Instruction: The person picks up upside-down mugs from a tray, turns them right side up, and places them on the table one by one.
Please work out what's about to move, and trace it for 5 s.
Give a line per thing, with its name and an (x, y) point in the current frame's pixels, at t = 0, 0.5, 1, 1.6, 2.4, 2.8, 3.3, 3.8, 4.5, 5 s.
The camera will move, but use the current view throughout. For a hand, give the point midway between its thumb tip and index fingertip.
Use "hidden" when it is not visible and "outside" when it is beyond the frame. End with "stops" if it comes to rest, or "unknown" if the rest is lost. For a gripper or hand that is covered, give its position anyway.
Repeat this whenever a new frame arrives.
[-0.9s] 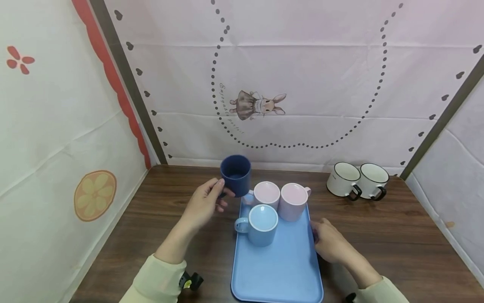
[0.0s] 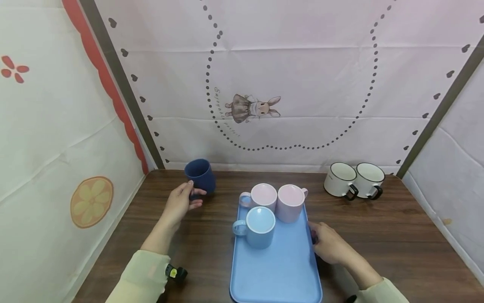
dark blue mug: (200, 177) (190, 177) (185, 176) stops
left hand: (188, 183) (179, 183) (174, 182) (176, 180) (168, 182) (183, 188) (223, 203) (244, 214) (254, 220) (254, 220)

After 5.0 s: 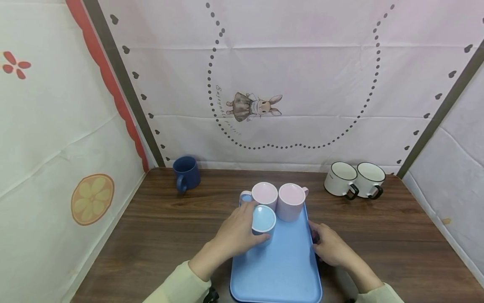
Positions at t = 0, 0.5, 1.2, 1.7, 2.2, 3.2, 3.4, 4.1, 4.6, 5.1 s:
light blue mug: (262, 225) (263, 225) (262, 225) (265, 226) (270, 224) (282, 222) (281, 223) (283, 231) (287, 229) (286, 228)
left hand: (254, 218) (253, 219) (252, 219) (255, 219) (259, 215) (260, 212) (262, 216) (271, 233) (277, 236) (279, 234)
right hand: (301, 232) (301, 232) (301, 233) (293, 234) (282, 228) (279, 223) (282, 221) (277, 223) (274, 220) (269, 218)

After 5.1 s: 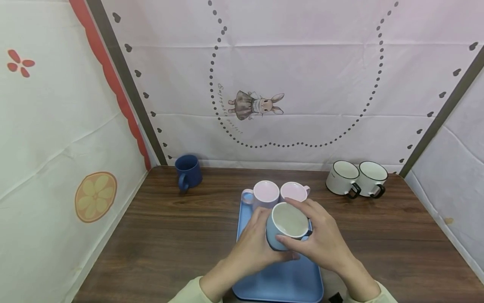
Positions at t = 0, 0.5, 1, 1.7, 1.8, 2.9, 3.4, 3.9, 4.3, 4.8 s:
light blue mug: (287, 226) (282, 222) (275, 217) (275, 220) (274, 220) (259, 187) (237, 173) (218, 168) stops
left hand: (280, 232) (275, 227) (270, 222) (269, 223) (268, 223) (229, 230) stops
right hand: (270, 217) (275, 215) (288, 224) (287, 232) (285, 234) (265, 202) (235, 188) (213, 180) (208, 178) (206, 181)

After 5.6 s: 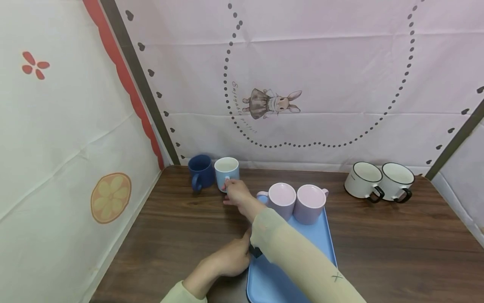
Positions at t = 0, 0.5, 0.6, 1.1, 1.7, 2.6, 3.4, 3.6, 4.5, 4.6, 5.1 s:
left hand: (242, 236) (244, 237) (244, 237) (244, 239) (244, 237) (243, 236) (242, 235) (242, 235) (261, 202) (265, 199) (273, 194)
right hand: (215, 184) (212, 185) (211, 185) (209, 189) (217, 189) (244, 213) (281, 216) (287, 215) (284, 207) (283, 207) (280, 208)

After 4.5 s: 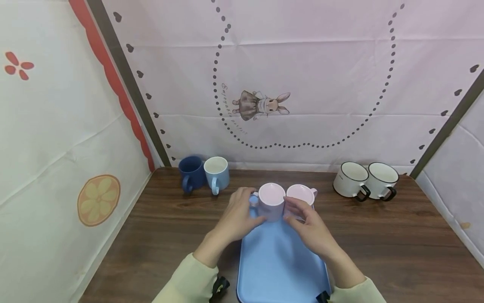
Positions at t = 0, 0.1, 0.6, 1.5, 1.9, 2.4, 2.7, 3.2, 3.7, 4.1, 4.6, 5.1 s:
pink mug: (271, 202) (270, 202) (273, 201) (269, 199) (265, 195) (272, 195) (279, 199) (280, 205) (287, 210) (287, 211) (280, 209) (277, 205)
left hand: (251, 202) (255, 199) (263, 194) (259, 193) (253, 187) (252, 186) (259, 191) (263, 201) (271, 212) (279, 214) (274, 209) (271, 205)
right hand: (274, 206) (272, 207) (270, 208) (271, 206) (273, 206) (274, 202) (278, 199) (283, 198) (286, 198) (281, 201) (285, 198) (289, 205)

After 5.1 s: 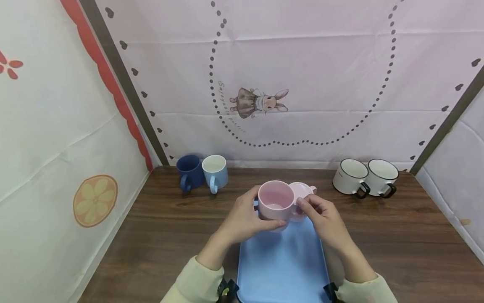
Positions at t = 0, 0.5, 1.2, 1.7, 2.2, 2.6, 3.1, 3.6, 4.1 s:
pink mug: (276, 205) (275, 209) (275, 207) (282, 202) (286, 190) (274, 177) (267, 167) (262, 168) (260, 169)
left hand: (270, 204) (269, 208) (262, 208) (239, 211) (235, 215) stops
right hand: (288, 204) (290, 213) (292, 211) (300, 206) (297, 199) (278, 189) (259, 178) (249, 177) (248, 178)

